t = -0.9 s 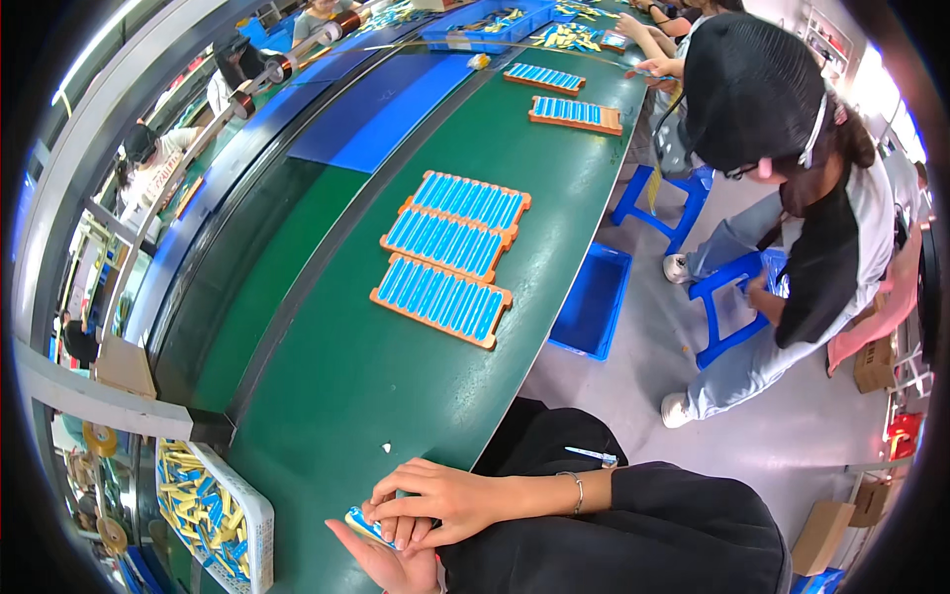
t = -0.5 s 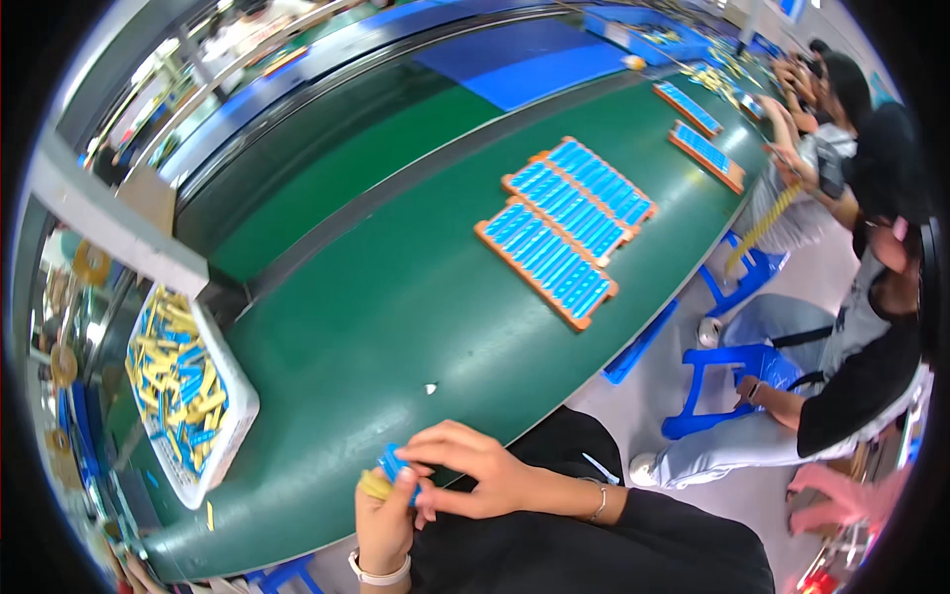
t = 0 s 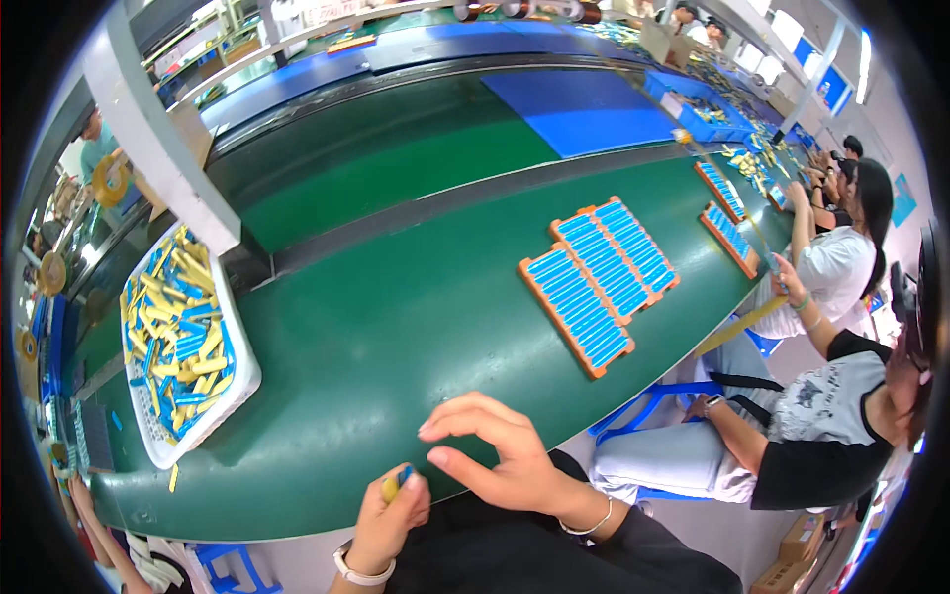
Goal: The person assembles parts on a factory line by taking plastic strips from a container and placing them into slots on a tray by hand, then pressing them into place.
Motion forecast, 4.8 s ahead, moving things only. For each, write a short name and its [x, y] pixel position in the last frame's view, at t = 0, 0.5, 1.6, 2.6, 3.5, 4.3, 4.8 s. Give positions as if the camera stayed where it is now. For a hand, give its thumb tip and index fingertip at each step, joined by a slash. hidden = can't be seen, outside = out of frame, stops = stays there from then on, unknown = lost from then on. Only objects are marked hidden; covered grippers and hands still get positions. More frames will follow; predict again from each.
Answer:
small bunch of blue and yellow plastic strips: [396, 481] [368, 482] hidden [300, 381] [282, 384] hidden hidden
left hand: [414, 478]/[416, 495] [380, 471]/[385, 498] [335, 458]/[337, 470] [326, 370]/[310, 394] [309, 368]/[299, 397] [289, 364]/[276, 365] [313, 362]/[307, 377]
right hand: [434, 461]/[425, 449] outside [316, 543]/[271, 536] [319, 474]/[334, 454] [318, 468]/[334, 448] [306, 434]/[323, 418] [328, 433]/[340, 410]

